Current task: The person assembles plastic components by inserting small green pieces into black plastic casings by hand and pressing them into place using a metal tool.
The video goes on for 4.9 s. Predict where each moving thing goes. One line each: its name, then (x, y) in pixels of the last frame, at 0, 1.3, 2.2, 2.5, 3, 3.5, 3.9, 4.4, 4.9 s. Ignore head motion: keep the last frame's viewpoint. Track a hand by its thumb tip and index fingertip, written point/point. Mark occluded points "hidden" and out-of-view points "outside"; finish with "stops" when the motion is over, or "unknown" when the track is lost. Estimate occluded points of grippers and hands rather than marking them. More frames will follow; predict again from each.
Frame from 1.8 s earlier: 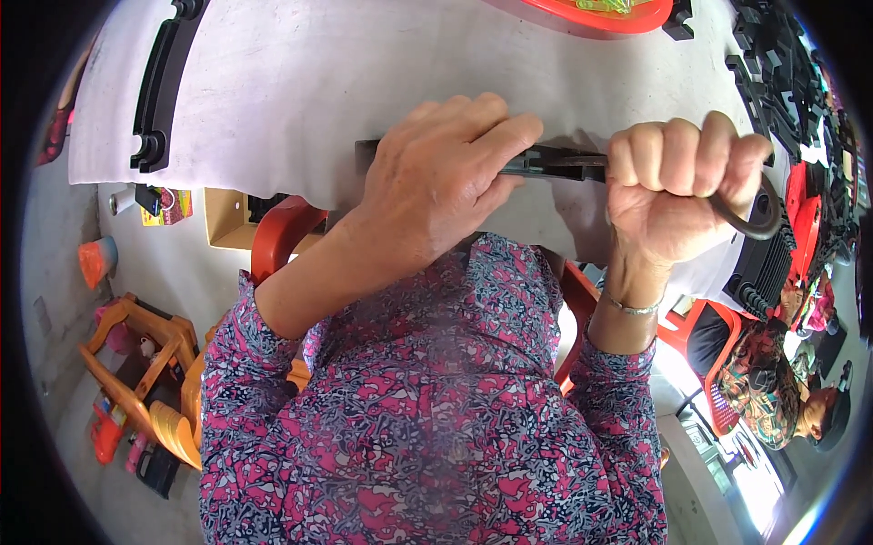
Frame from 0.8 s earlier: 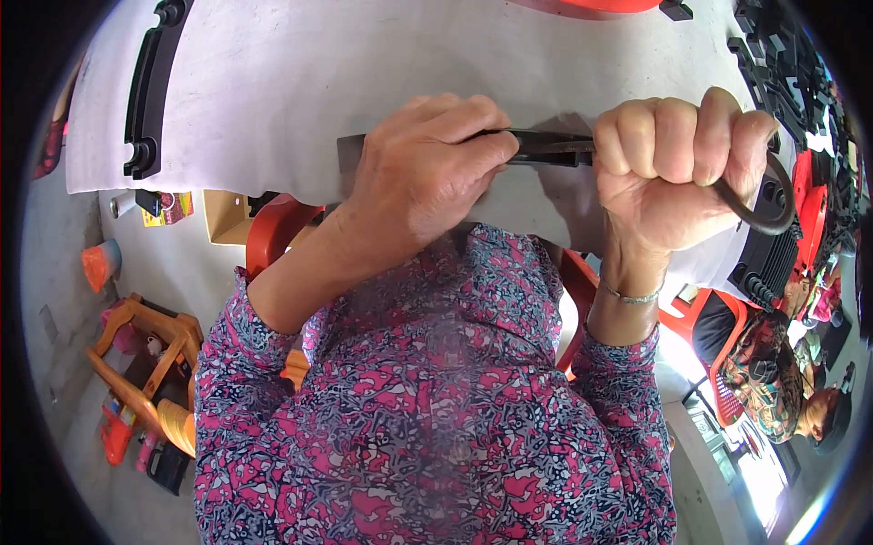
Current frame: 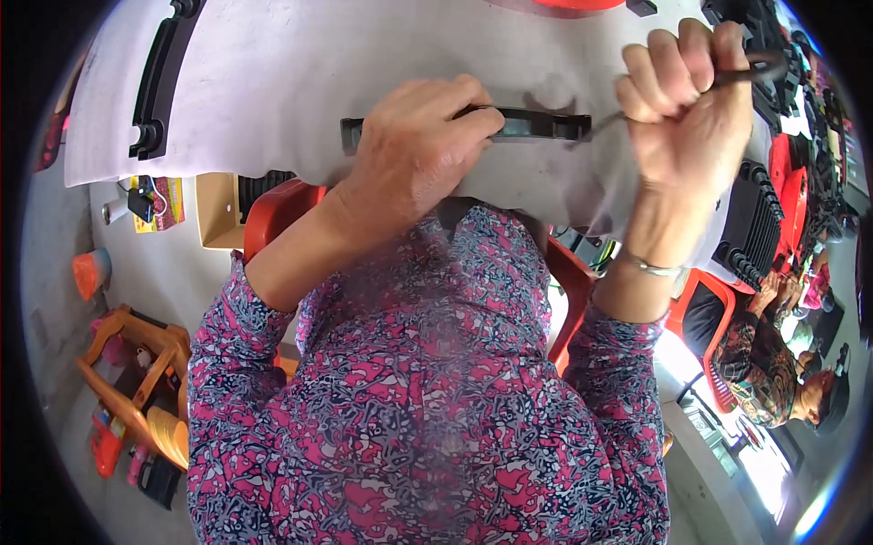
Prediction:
black plastic casing: (467, 125) (449, 128) (393, 123) (183, 68) (178, 57) (185, 61) stops
metal tool with loop handle: (689, 87) (642, 125) stops
black plastic casing: (743, 95) (743, 95) (743, 95) (743, 95) (743, 95) (731, 81) (723, 86) (545, 146) (549, 132)
left hand: (480, 140)/(493, 124) (470, 131)/(504, 75) (420, 134)/(434, 83) (235, 75)/(210, 48) (191, 63)/(171, 40) (235, 68)/(220, 34) (358, 101)/(359, 63) (478, 132)/(513, 59) (445, 130)/(457, 87)
right hand: (725, 38)/(706, 92) (504, 166)/(530, 111) (522, 152)/(542, 112) (514, 139)/(521, 134) (557, 131)/(563, 127) (711, 77)/(729, 72) (707, 68)/(703, 71) (507, 106)/(512, 94) (540, 164)/(570, 129)

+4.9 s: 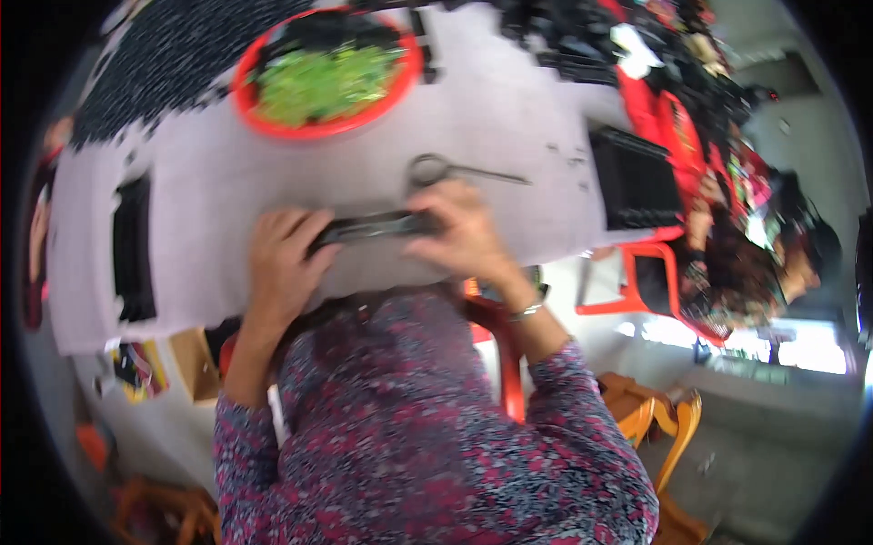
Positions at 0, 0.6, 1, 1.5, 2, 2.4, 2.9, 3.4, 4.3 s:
black plastic casing: (371, 226) (364, 224) (364, 222) (369, 224) (360, 225) (382, 223) (382, 227) (353, 189) (355, 237)
left hand: (334, 250)/(327, 217) (323, 244)/(315, 210) (324, 244)/(315, 209) (329, 245)/(319, 210) (323, 246)/(312, 214) (345, 245)/(338, 216) (343, 246)/(336, 219) (342, 245)/(319, 217) (351, 258)/(338, 227)
right hand: (411, 244)/(420, 207) (398, 238)/(411, 210) (401, 238)/(412, 210) (411, 242)/(422, 207) (409, 239)/(418, 207) (430, 237)/(434, 206) (430, 237)/(432, 206) (413, 219)/(424, 181) (378, 195)/(374, 188)

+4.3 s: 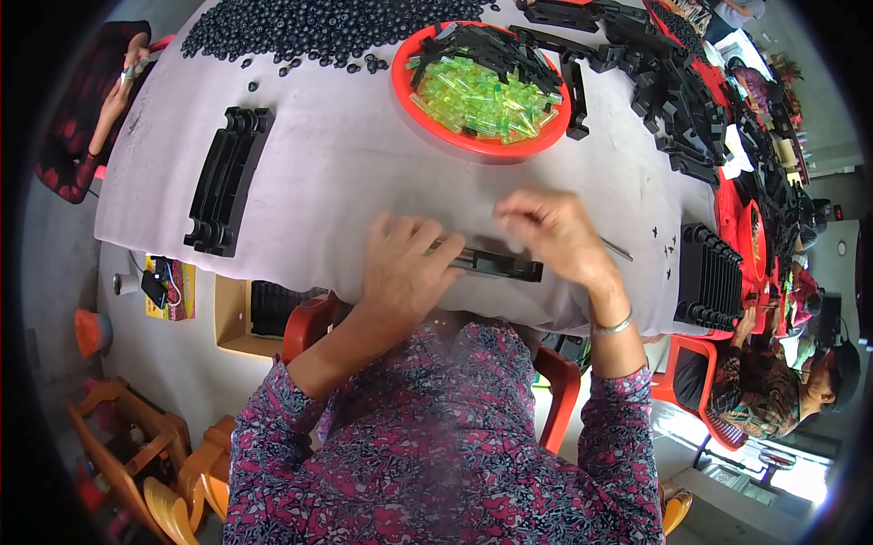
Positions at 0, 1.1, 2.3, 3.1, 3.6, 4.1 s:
black plastic casing: (471, 259) (480, 265) (454, 252) (469, 257) (470, 260) (459, 256)
small green plastic vial: hidden (497, 246) (471, 247) (465, 241) hidden hidden
left hand: (456, 276)/(457, 244) (458, 278)/(469, 241) (439, 266)/(449, 202) (440, 267)/(444, 194) (442, 267)/(444, 195) (441, 272)/(452, 191)
right hand: (502, 227)/(499, 219) (503, 239)/(491, 228) (490, 251)/(472, 241) (478, 243)/(476, 234) (457, 246)/(463, 242) (466, 249)/(476, 247)

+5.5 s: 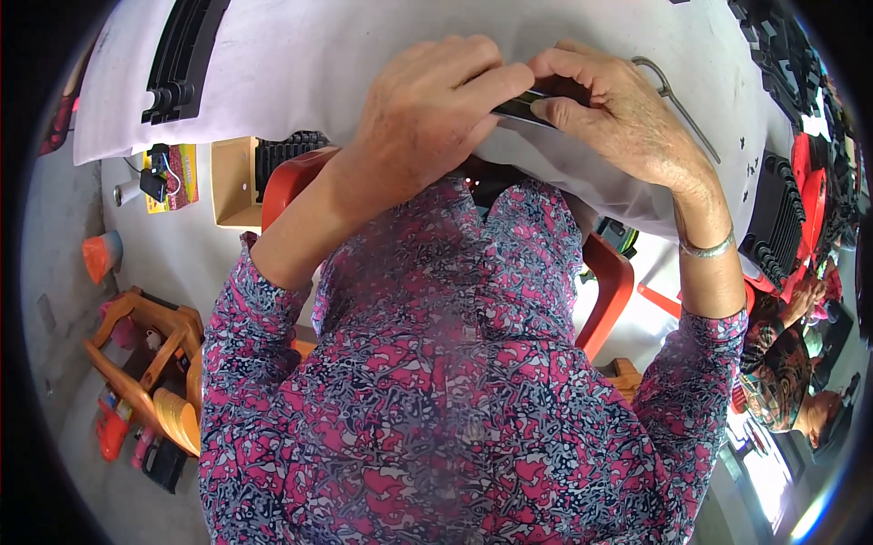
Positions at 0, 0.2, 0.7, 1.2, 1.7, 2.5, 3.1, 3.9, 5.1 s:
black plastic casing: (521, 108) (518, 97) (520, 101) (520, 99) (525, 96) (532, 93) (536, 96) (548, 101) (553, 120)
small green plastic vial: (535, 98) (520, 91) (525, 92) (526, 89) (528, 87) hidden hidden (540, 91) (547, 110)
left hand: (489, 104)/(521, 78) (496, 101)/(511, 71) (501, 112)/(511, 86) (505, 90)/(516, 79) (495, 104)/(512, 82) (499, 103)/(514, 82) (507, 104)/(525, 84) (535, 85)/(547, 53) (530, 114)/(547, 98)
right hand: (542, 106)/(535, 86) (541, 107)/(534, 87) (543, 97)/(537, 86) (527, 87)/(522, 73) (554, 95)/(570, 89) (544, 92)/(561, 102) (544, 90)/(561, 89) (564, 102)/(584, 100) (567, 131)/(567, 120)

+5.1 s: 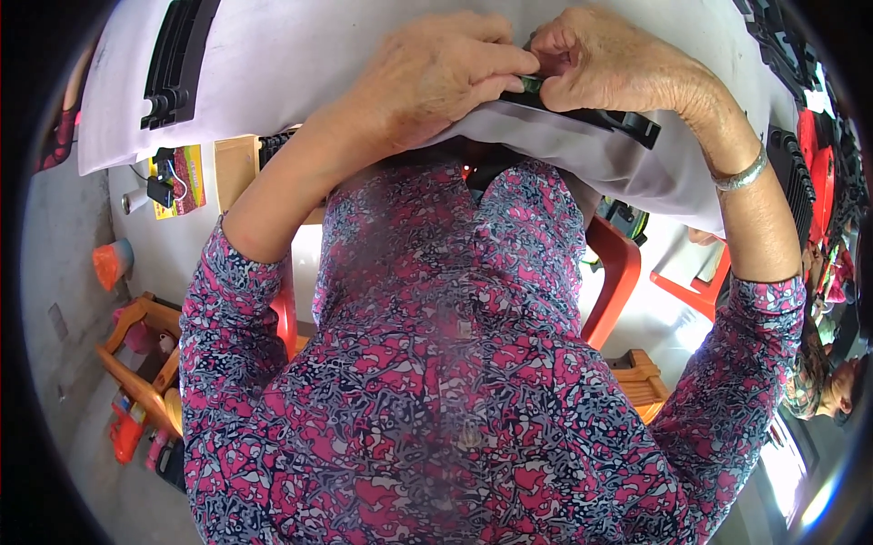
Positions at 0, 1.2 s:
left hand: (514, 91)/(530, 73) (541, 86)/(529, 78)
right hand: (551, 102)/(551, 92) (568, 102)/(565, 104)

